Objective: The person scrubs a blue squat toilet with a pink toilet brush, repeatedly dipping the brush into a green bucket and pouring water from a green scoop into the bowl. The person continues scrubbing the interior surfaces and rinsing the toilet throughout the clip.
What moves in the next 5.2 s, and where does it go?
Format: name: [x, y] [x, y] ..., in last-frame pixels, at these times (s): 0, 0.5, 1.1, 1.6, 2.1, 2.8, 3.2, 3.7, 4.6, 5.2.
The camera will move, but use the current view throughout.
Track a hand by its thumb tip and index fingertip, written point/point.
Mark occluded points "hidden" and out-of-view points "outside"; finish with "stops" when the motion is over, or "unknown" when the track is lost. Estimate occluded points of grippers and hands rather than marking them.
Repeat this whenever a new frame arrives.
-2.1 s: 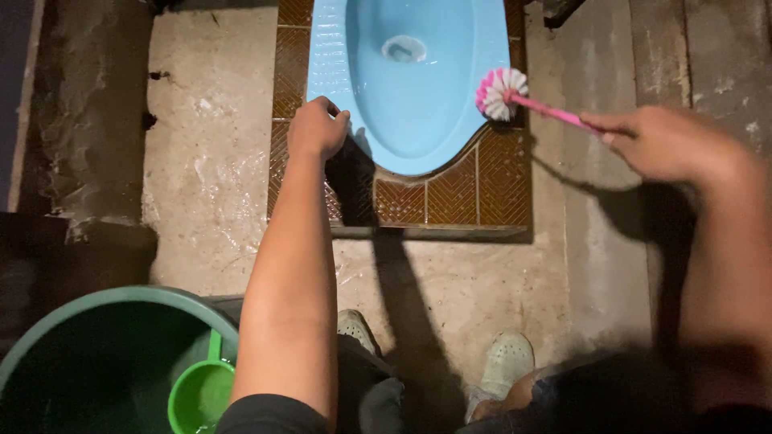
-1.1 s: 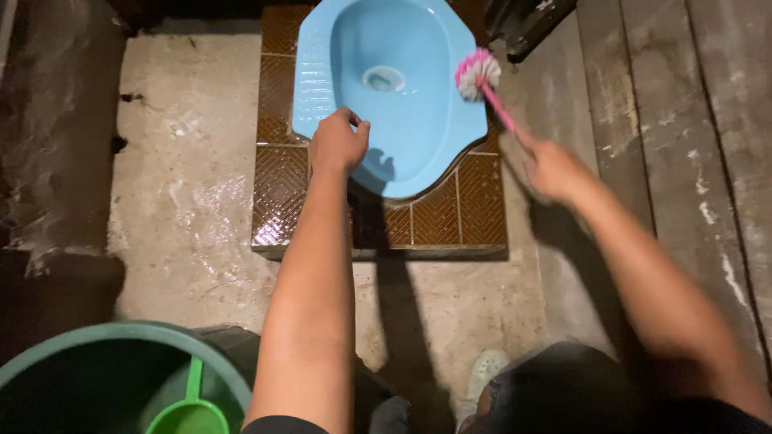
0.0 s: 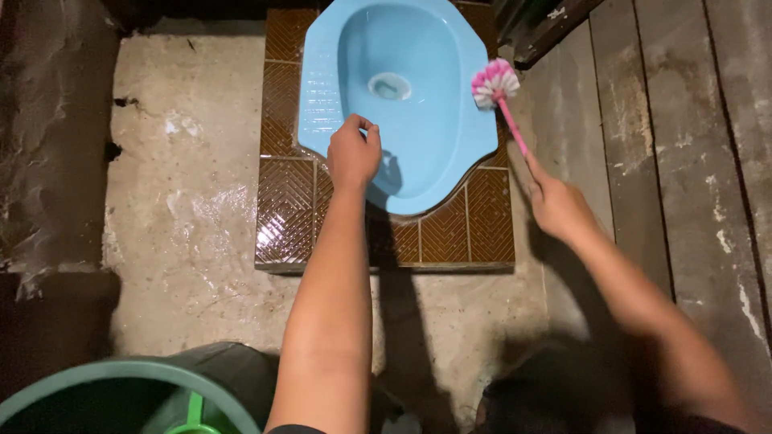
pink toilet brush: [505, 112] [459, 31] [424, 34] [451, 35] [470, 96] [405, 130] [409, 115] [382, 100] [390, 88] [415, 80]
left hand: [373, 130]/[371, 134] [352, 126]/[351, 133] [350, 128]/[350, 138] [346, 126]/[347, 132] [342, 129]/[341, 135] [328, 126]/[325, 133] [341, 126]/[340, 131] [334, 130]/[333, 137] [325, 137]/[325, 144] [325, 133]/[324, 143]
right hand: [536, 190]/[528, 155] [466, 88]/[462, 51] [430, 86]/[427, 55] [454, 93]/[451, 58] [502, 167]/[491, 131] [444, 176]/[426, 152] [441, 159]/[427, 137] [398, 152]/[391, 129] [396, 131]/[392, 107] [425, 130]/[420, 100]

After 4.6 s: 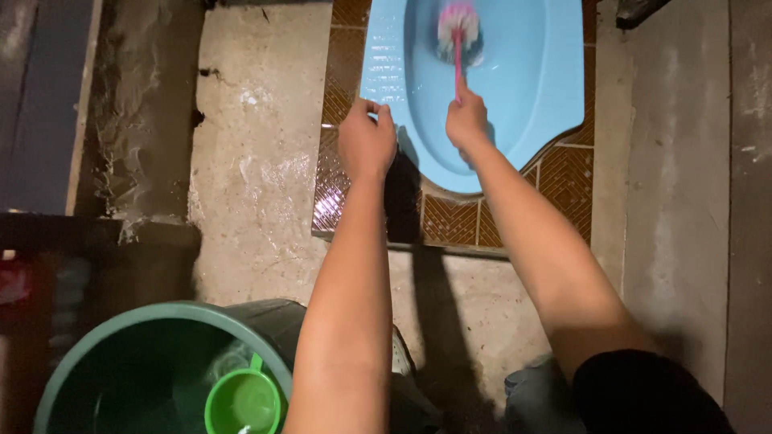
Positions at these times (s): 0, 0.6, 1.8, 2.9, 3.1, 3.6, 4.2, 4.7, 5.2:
pink toilet brush: [458, 54] [488, 44] [528, 64] [541, 110] [506, 129] [537, 113] [473, 147] [465, 166] [477, 148]
left hand: [382, 109]/[382, 117] [382, 105]/[381, 116] [385, 100]/[383, 108] [400, 107]/[392, 112] [405, 110]/[397, 116] [405, 112]/[396, 119] [489, 169]/[480, 183] [421, 213]/[420, 205] [439, 196]/[428, 201]
right hand: [461, 104]/[459, 76] [495, 102]/[493, 68] [562, 127]/[548, 103] [581, 159]/[557, 132] [560, 172]/[539, 148] [568, 172]/[551, 139] [481, 216]/[483, 208] [637, 127]/[639, 106] [650, 143]/[650, 132]

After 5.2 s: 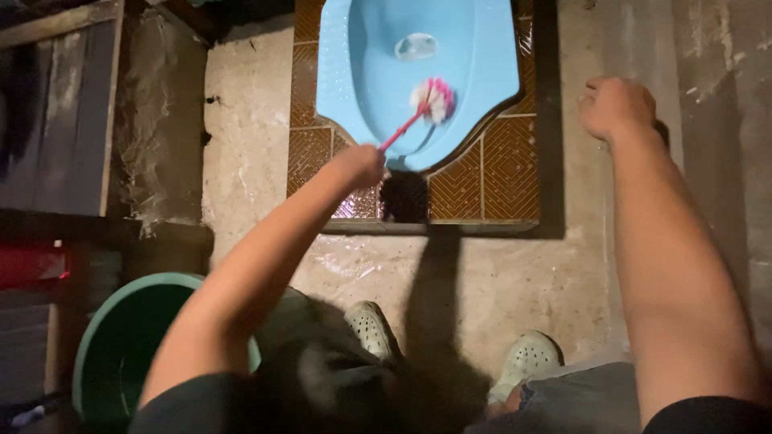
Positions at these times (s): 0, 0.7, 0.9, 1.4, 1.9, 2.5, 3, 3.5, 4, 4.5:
pink toilet brush: [410, 122] [412, 137] [418, 125] [416, 135] [429, 111] [417, 95] [421, 93] [389, 141] [406, 125] [424, 84]
left hand: [381, 168]/[376, 175] [384, 184]/[375, 187] [395, 172]/[384, 170] [384, 187]/[376, 185] [398, 162]/[394, 160] [386, 142]/[388, 143] [396, 128]/[396, 130] [351, 172]/[348, 178] [379, 153]/[377, 167] [414, 129]/[408, 126]
right hand: [584, 95]/[590, 85] [593, 102]/[594, 91] [594, 104]/[597, 101] [595, 113]/[594, 105] [559, 103]/[564, 93] [563, 120]/[569, 109] [524, 124]/[544, 130] [546, 159]/[556, 148] [565, 163]/[568, 150] [573, 168]/[574, 153]

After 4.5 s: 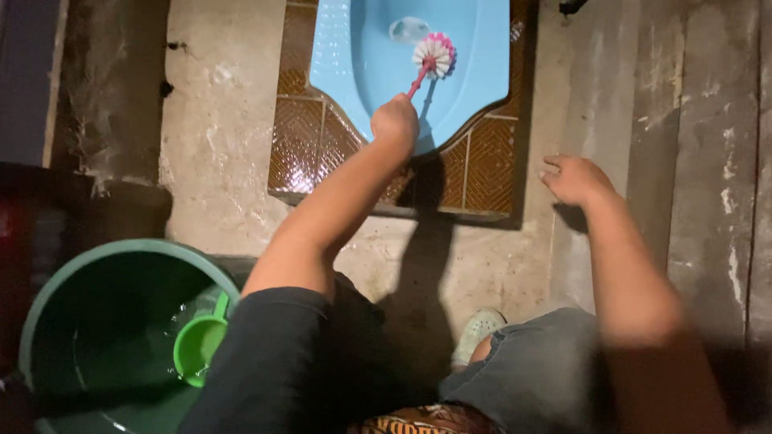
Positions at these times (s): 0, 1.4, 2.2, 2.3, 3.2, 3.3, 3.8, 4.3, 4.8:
pink toilet brush: [421, 76] [397, 71] [397, 88] [409, 103] [414, 100] [397, 82] [430, 68] [388, 64] [406, 96]
left hand: [406, 119]/[399, 114] [378, 109]/[377, 110] [372, 125]/[372, 125] [379, 138]/[377, 135] [384, 139]/[383, 137] [374, 128]/[373, 127] [408, 106]/[407, 107] [374, 106]/[372, 106] [378, 140]/[378, 137]

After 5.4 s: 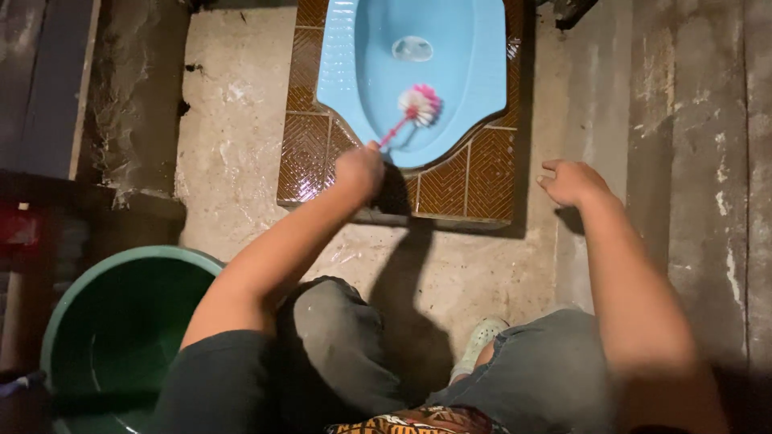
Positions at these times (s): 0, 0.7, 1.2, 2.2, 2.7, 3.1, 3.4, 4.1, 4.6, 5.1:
pink toilet brush: [402, 123] [377, 125] [386, 126] [375, 87] [425, 84] [383, 74] [400, 99] [371, 110] [405, 133] [375, 114]
left hand: [374, 165]/[369, 160] [352, 164]/[344, 164] [350, 158]/[344, 156] [358, 126]/[354, 122] [400, 120]/[399, 121] [368, 111]/[368, 111] [369, 139]/[369, 135] [348, 153]/[342, 148] [375, 180]/[368, 175] [348, 154]/[341, 150]

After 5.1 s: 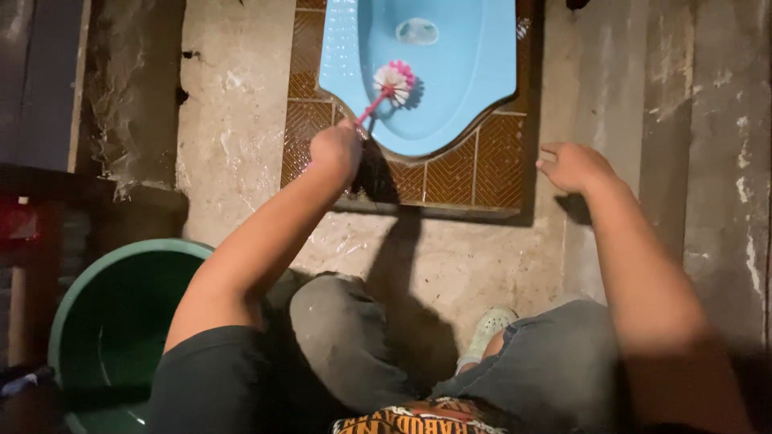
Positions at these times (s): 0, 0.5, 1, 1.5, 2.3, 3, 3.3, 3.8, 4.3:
pink toilet brush: [378, 101] [391, 133] [428, 75] [414, 113] [415, 106] [418, 116] [413, 98] [361, 103] [335, 134]
left hand: [351, 143]/[343, 139] [359, 180]/[353, 168] [414, 119]/[406, 108] [387, 153]/[382, 149] [395, 142]/[390, 138] [426, 159]/[421, 154] [334, 169]/[324, 158] [141, 284]/[127, 271] [240, 314]/[256, 326]
right hand: [544, 163]/[543, 148] [547, 165]/[549, 152] [548, 161]/[547, 148] [539, 165]/[542, 152] [462, 141]/[460, 131] [414, 151]/[417, 145] [438, 132]/[435, 115] [418, 139]/[395, 119] [387, 156]/[367, 145]

